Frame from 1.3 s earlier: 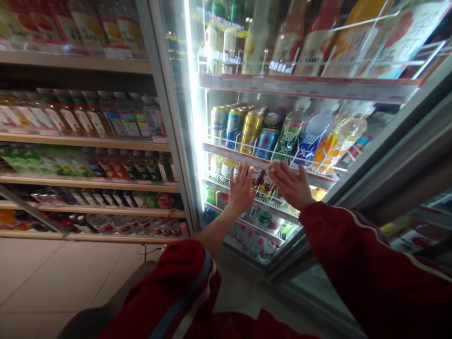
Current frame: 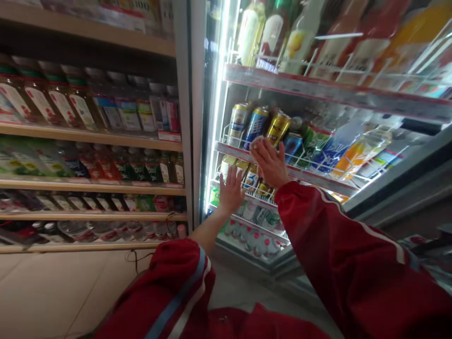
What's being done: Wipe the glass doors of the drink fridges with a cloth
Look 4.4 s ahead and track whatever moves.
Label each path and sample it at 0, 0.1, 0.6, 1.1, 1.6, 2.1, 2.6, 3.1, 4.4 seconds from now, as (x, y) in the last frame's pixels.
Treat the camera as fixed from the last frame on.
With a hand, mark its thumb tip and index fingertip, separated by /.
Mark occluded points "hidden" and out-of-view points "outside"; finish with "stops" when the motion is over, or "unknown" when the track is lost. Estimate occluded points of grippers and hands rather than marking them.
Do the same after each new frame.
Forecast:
crumpled light-colored cloth: (261, 149) (250, 164) (239, 158) (222, 138) (212, 140) (216, 149) (236, 158) (258, 169) (316, 167)
left hand: (242, 189)/(241, 171) (241, 187)/(239, 169) (227, 184)/(225, 167) (217, 184)/(214, 166) (209, 180)/(205, 163) (209, 177)/(206, 161) (226, 182)/(223, 164) (246, 184)/(243, 167) unknown
right hand: (257, 165)/(248, 153) (251, 173)/(241, 164) (239, 169)/(229, 160) (223, 150)/(212, 139) (216, 152)/(203, 141) (220, 157)/(208, 148) (238, 166)/(227, 156) (258, 177)/(248, 167) (307, 177)/(305, 163)

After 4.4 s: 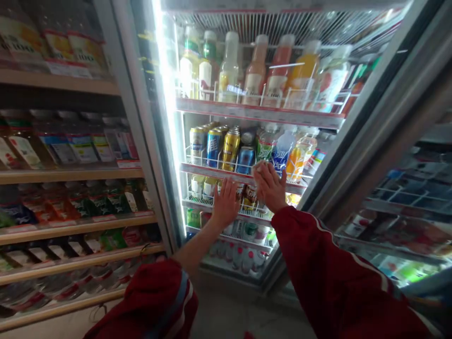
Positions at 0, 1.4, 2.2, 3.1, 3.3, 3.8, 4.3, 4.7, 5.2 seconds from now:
crumpled light-colored cloth: (263, 175) (321, 191) (285, 173) (228, 177) (223, 164) (207, 162) (187, 161) (173, 158) (166, 166)
right hand: (259, 185)/(252, 173) (303, 195)/(314, 180) (275, 185)/(274, 172) (230, 186)/(220, 177) (222, 177)/(213, 167) (206, 175)/(196, 165) (189, 172)/(179, 163) (176, 168)/(164, 160) (171, 174)/(159, 167)

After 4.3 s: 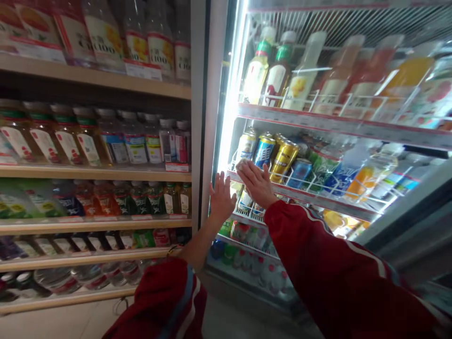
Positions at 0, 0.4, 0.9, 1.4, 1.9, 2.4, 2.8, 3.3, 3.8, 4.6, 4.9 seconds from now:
crumpled light-colored cloth: (245, 170) (229, 166) (220, 173) (236, 168) (260, 170) (292, 157) (295, 163) (295, 162) (287, 158) (272, 138) (246, 120)
left hand: (233, 194)/(229, 177) (220, 189)/(215, 172) (212, 190)/(208, 173) (227, 183)/(222, 166) (248, 179)/(248, 161) (295, 179)/(299, 156) (305, 178)/(299, 163) (306, 173)/(302, 157) (295, 170)/(290, 155) (283, 151)/(289, 134) (259, 135)/(257, 114)
right hand: (245, 183)/(236, 172) (231, 177)/(220, 167) (224, 182)/(213, 173) (239, 179)/(228, 168) (263, 181)/(253, 170) (289, 173)/(286, 157) (327, 175)/(337, 154) (333, 173)/(332, 157) (334, 174)/(331, 161) (343, 157)/(350, 139) (345, 156)/(347, 139)

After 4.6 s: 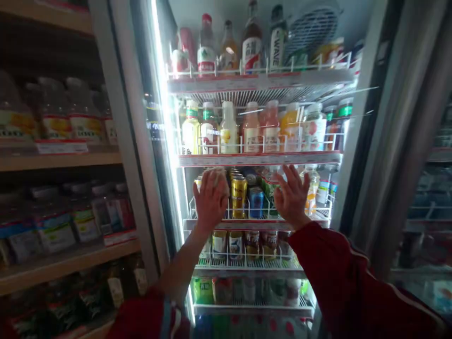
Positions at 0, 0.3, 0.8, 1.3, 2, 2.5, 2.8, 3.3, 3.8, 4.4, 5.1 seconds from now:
crumpled light-colored cloth: (215, 184) (187, 173) (199, 183) (217, 186) (235, 181) (243, 178) (261, 182) (265, 181) (267, 185) (288, 185) (299, 195)
left hand: (230, 193)/(229, 178) (205, 182)/(195, 166) (211, 192)/(209, 176) (223, 199)/(226, 186) (242, 195)/(246, 183) (250, 192)/(255, 176) (262, 195)/(263, 171) (236, 182)/(238, 165) (238, 183)/(238, 165) (238, 184)/(238, 166) (237, 187)/(237, 169)
right hand: (279, 187)/(276, 173) (280, 186)/(275, 173) (281, 186)/(276, 174) (282, 186)/(275, 174) (282, 185)/(278, 171) (283, 185)/(278, 172) (267, 193)/(260, 178) (257, 190)/(257, 183) (261, 196)/(257, 185) (281, 195)/(279, 181) (292, 205)/(292, 189)

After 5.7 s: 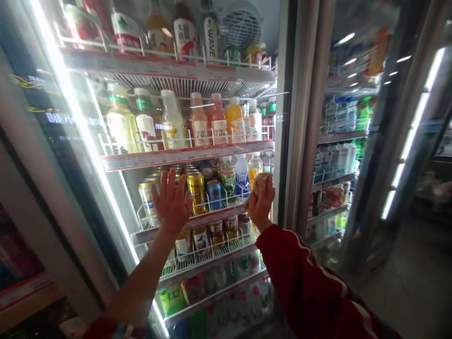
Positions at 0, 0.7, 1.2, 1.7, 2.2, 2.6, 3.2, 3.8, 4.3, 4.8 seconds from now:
crumpled light-colored cloth: (262, 186) (229, 189) (235, 184) (246, 170) (246, 170) (210, 176) (203, 175) (192, 178) (202, 180) (206, 174)
left hand: (190, 192)/(185, 174) (192, 200)/(189, 182) (192, 200)/(189, 183) (191, 199)/(189, 183) (191, 200)/(189, 183) (191, 200)/(189, 184) (191, 201)/(189, 185) (186, 201)/(182, 185) (208, 190)/(199, 172) (213, 188)/(218, 172)
right hand: (254, 194)/(257, 179) (227, 200)/(221, 188) (228, 196)/(225, 182) (236, 182)/(236, 166) (238, 180)/(239, 164) (208, 188)/(200, 176) (201, 187)/(194, 175) (195, 193)/(189, 173) (217, 176)/(217, 157) (219, 177)/(214, 162)

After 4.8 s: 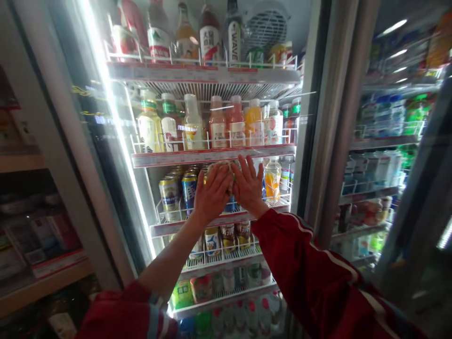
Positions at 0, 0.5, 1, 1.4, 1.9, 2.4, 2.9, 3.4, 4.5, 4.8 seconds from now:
crumpled light-colored cloth: (221, 176) (172, 176) (153, 172) (194, 172) (215, 168) (239, 162) (253, 159) (253, 157) (269, 156) (255, 152)
left hand: (227, 190)/(233, 174) (192, 185)/(181, 166) (175, 181)/(165, 163) (206, 182)/(203, 166) (224, 177)/(222, 161) (245, 172)/(246, 156) (257, 166)/(256, 150) (261, 166)/(262, 150) (274, 166)/(280, 152) (260, 162)/(265, 149)
right hand: (234, 179)/(230, 164) (230, 179)/(227, 162) (238, 175)/(233, 159) (227, 172)/(220, 156) (243, 169)/(237, 154) (262, 164)/(258, 149) (281, 162)/(278, 147) (293, 157)/(293, 141) (289, 160)/(292, 140) (286, 161)/(289, 141)

